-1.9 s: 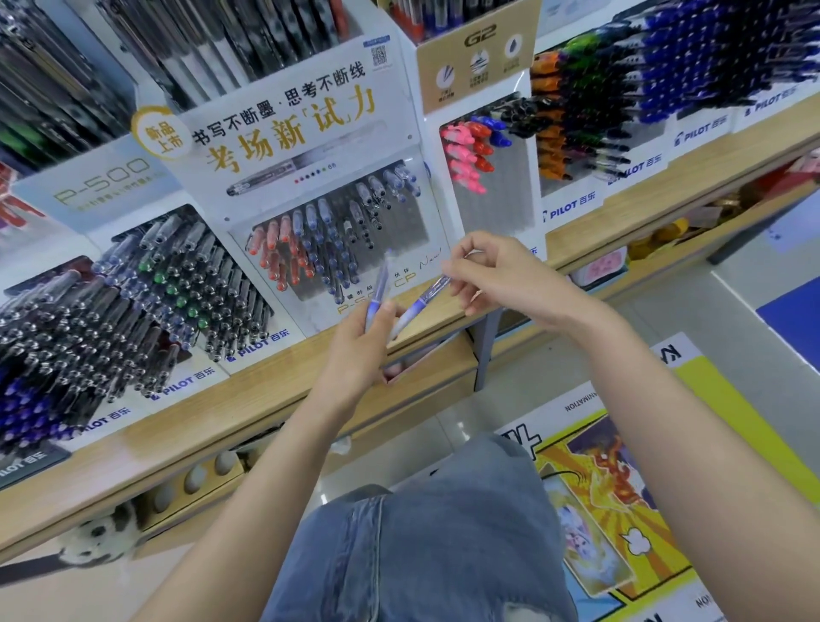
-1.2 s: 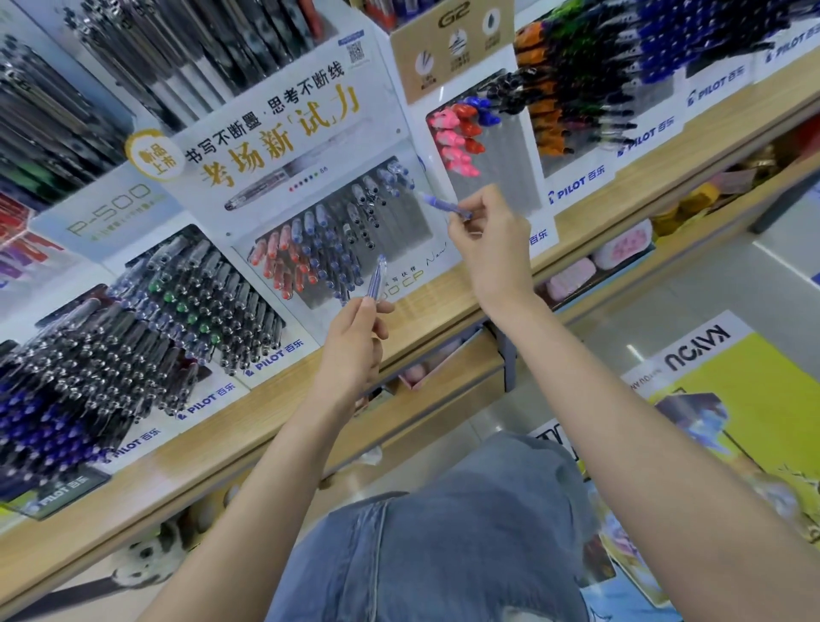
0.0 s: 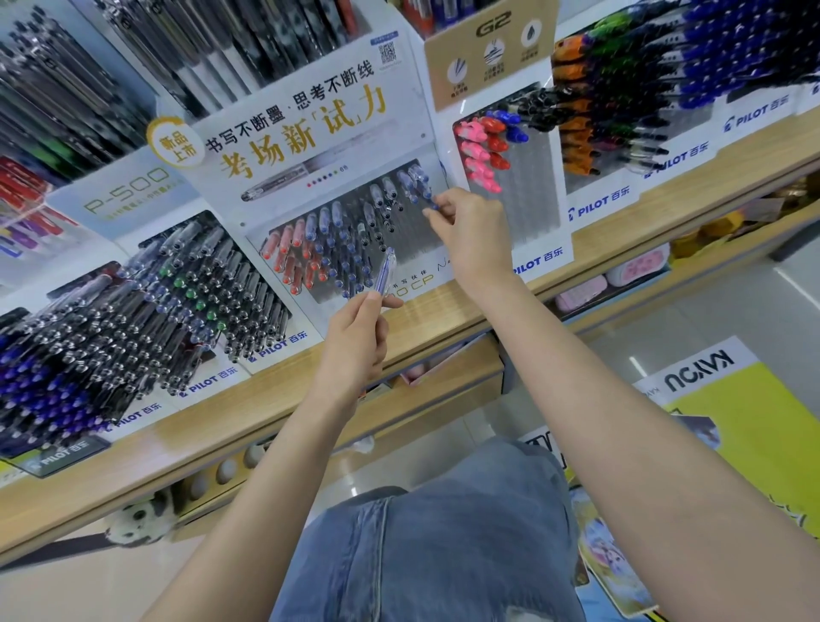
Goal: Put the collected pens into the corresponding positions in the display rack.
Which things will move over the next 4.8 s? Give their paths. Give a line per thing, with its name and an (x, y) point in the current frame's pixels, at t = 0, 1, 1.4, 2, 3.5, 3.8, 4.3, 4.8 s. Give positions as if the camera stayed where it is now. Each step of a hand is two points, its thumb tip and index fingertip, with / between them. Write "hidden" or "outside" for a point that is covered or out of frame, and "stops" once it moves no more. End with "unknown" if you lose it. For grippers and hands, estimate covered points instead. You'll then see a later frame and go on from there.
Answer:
blue gel pen: (383, 276) (458, 239) (462, 199) (444, 220) (442, 236) (443, 225) (425, 212) (417, 205)
left hand: (373, 294)/(404, 305) (414, 239)/(411, 224) (399, 212)/(391, 188) (386, 213)/(387, 183) (378, 243)/(383, 191) (380, 244)/(384, 191) (362, 259)/(365, 213) (350, 276)/(351, 235)
right hand: (430, 204)/(435, 196) (472, 225)/(464, 226) (470, 199)/(462, 180) (439, 219)/(435, 212) (438, 237)/(433, 225) (440, 227)/(435, 216) (418, 208)/(420, 189) (416, 210)/(424, 209)

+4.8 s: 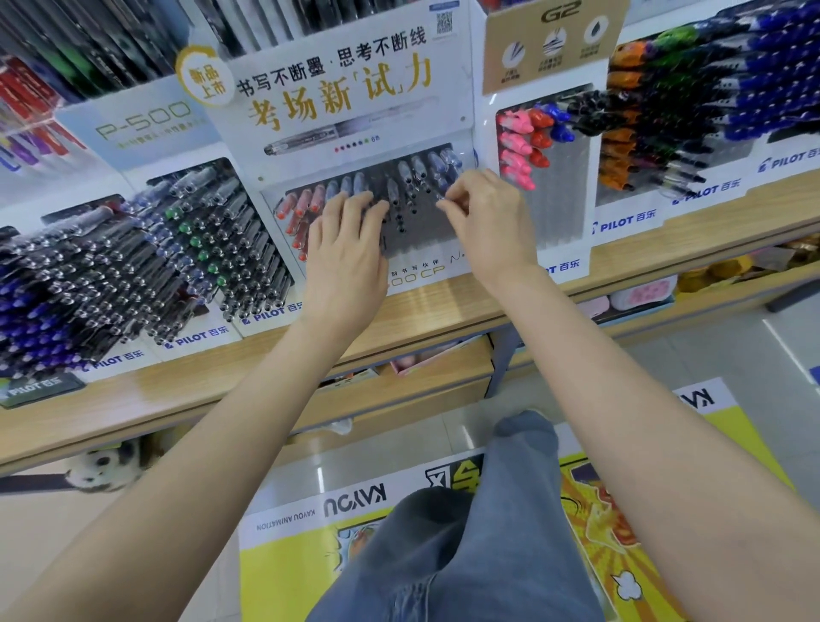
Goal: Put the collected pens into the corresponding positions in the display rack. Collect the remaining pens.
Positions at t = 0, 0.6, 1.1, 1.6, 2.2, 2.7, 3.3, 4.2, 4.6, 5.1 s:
left hand: (364, 252)/(372, 209) (365, 270)/(374, 233) (414, 410)/(403, 403) outside outside unknown
right hand: (443, 195)/(451, 195) (450, 204)/(463, 193) (471, 309)/(464, 299) (511, 490)/(507, 494) outside outside outside outside outside unknown

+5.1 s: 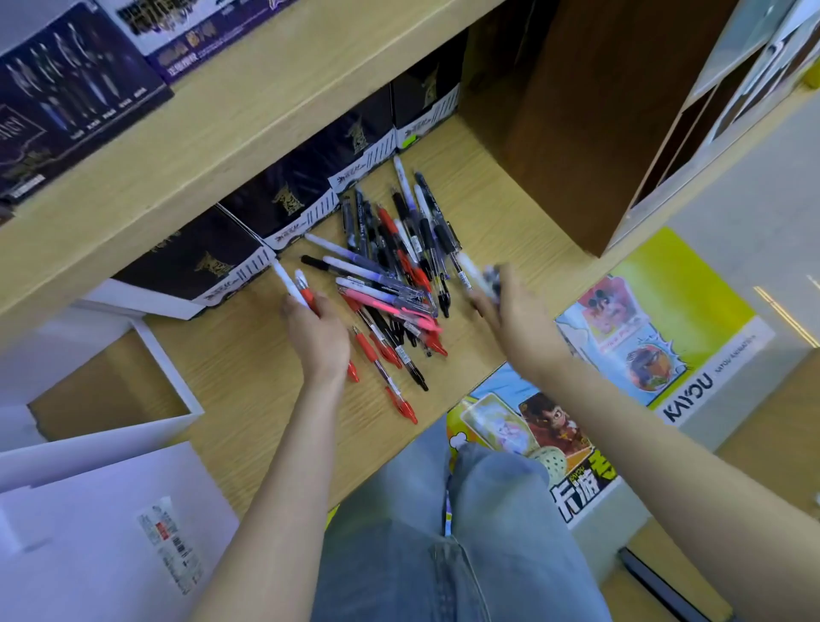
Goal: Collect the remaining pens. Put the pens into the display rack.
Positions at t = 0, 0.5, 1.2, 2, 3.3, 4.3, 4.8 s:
pile of loose pens: (388, 272) (401, 277) (411, 270) (420, 277) (402, 268) (402, 268) hidden
bunch of assorted pens: (305, 301) (359, 258) (358, 247) (385, 253) (449, 256) (815, 466) outside
left hand: (314, 291)/(315, 295) (387, 238)/(364, 245) (374, 236)/(356, 222) (401, 235)/(394, 238) (465, 247)/(470, 247) outside outside
right hand: (472, 286)/(485, 274) (409, 233)/(437, 233) (485, 210)/(490, 215) (428, 285)/(448, 297) (495, 204)/(487, 213) outside outside

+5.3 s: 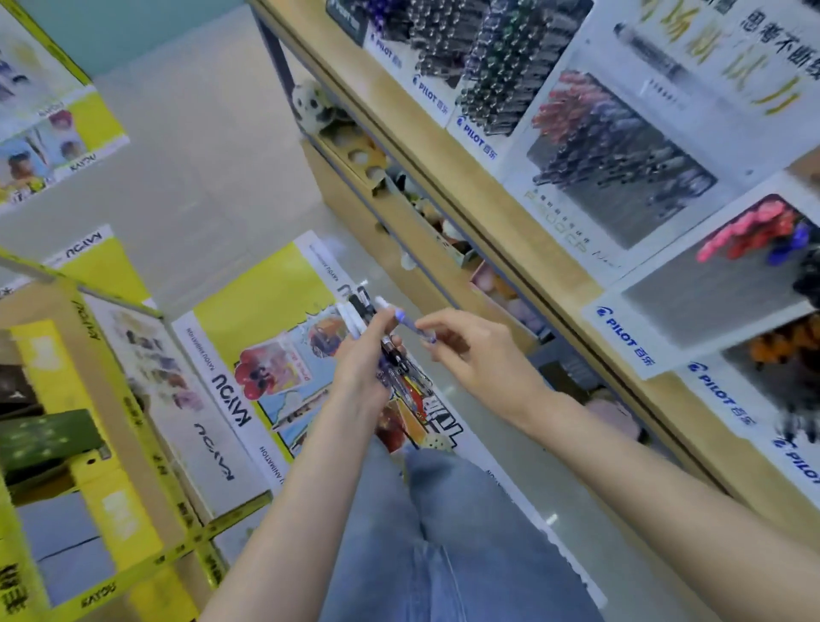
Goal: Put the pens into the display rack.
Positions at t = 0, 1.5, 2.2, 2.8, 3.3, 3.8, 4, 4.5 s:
bunch of assorted pens: (375, 340) (476, 261) (489, 258) (497, 254) (495, 256) (494, 262) (491, 266) (485, 268)
blue gel pen: (407, 322) (634, 241) (631, 232) (624, 223) (625, 222) (622, 227) (621, 228) (620, 246)
left hand: (402, 304)/(393, 319) (510, 240)/(502, 250) (528, 236)/(519, 244) (535, 233)/(526, 242) (532, 234)/(526, 238) (533, 238)/(526, 244) (531, 242)/(522, 248) (525, 245)/(517, 253)
right hand: (428, 344)/(417, 327) (633, 259)/(634, 266) (630, 230)/(632, 233) (623, 218)/(631, 222) (625, 222)/(626, 229) (621, 241)/(623, 250) (621, 237)/(623, 246) (613, 273)/(616, 280)

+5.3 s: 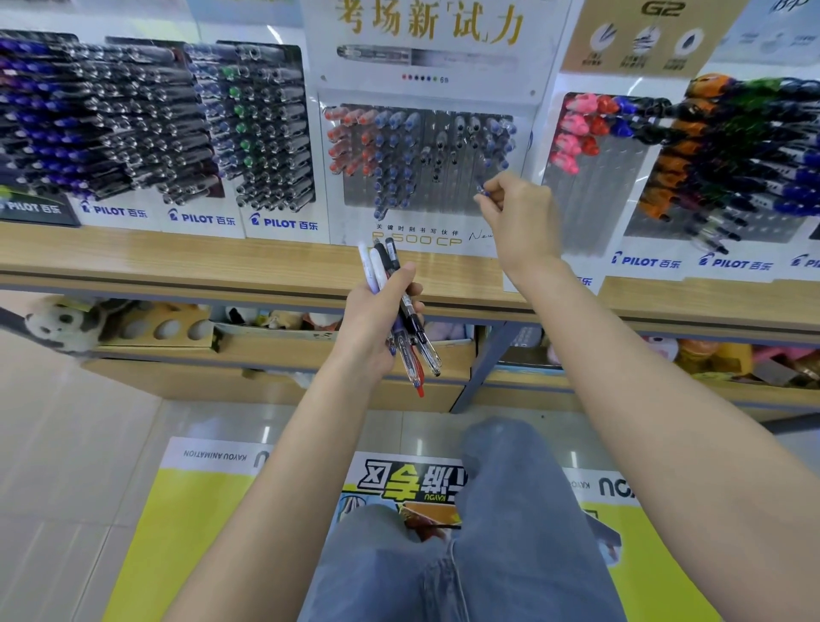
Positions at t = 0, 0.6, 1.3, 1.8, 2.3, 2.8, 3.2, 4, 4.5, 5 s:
bunch of assorted pens: (400, 314) (397, 306) (388, 289) (408, 259) (411, 276) (435, 313) (477, 301) (496, 343) (406, 312) (400, 300)
black gel pen: hidden hidden hidden hidden (420, 248) (464, 268) (505, 264) (584, 252) (499, 193) (488, 197)
left hand: (414, 264)/(414, 277) (412, 255)/(412, 265) (408, 236)/(407, 249) (418, 214)/(427, 232) (422, 238)/(437, 248) (438, 257)/(440, 266) (488, 255)/(503, 250) (498, 290)/(502, 302) (411, 264)/(418, 277) (414, 260)/(417, 274)
right hand: (483, 189)/(486, 189) (478, 184)/(487, 183) (479, 184)/(486, 186) (480, 211)/(477, 229) (439, 285)/(437, 278) (499, 300)/(505, 270) (539, 293)/(535, 296) (586, 242)/(596, 238) (509, 209)/(512, 186) (491, 211)/(494, 189)

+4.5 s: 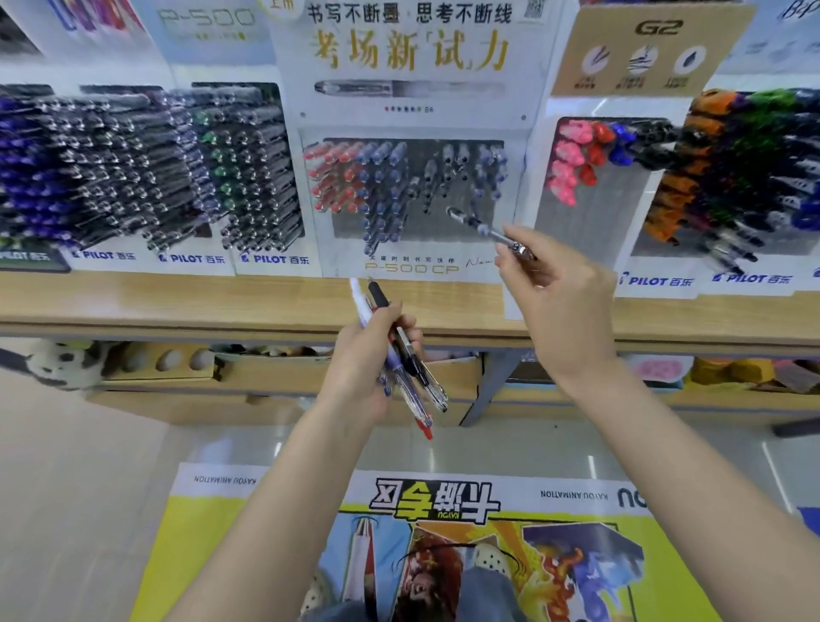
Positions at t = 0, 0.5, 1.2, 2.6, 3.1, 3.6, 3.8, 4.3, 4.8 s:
bunch of assorted pens: (400, 357) (394, 340) (393, 341) (382, 337) (385, 333) (393, 339) (405, 349) (435, 355) (550, 335)
black gel pen: (491, 232) (481, 231) (469, 216) (458, 198) (455, 189) (460, 185) (460, 185) hidden hidden
black retractable pen: hidden hidden hidden hidden hidden (405, 322) (418, 326) (485, 312) (654, 271)
left hand: (404, 304)/(411, 320) (407, 298)/(411, 313) (408, 295)/(411, 308) (397, 290)/(401, 301) (399, 284)/(404, 294) (412, 293)/(424, 296) (422, 301)/(434, 311) (443, 292)/(453, 309) (560, 265)/(567, 286)
right hand: (503, 250)/(505, 224) (485, 245)/(487, 222) (469, 213)/(469, 213) (450, 191)/(466, 182) (460, 183)/(469, 179) (401, 340)/(400, 347) (426, 352)/(423, 356) (504, 323)/(499, 318) (700, 269)/(682, 276)

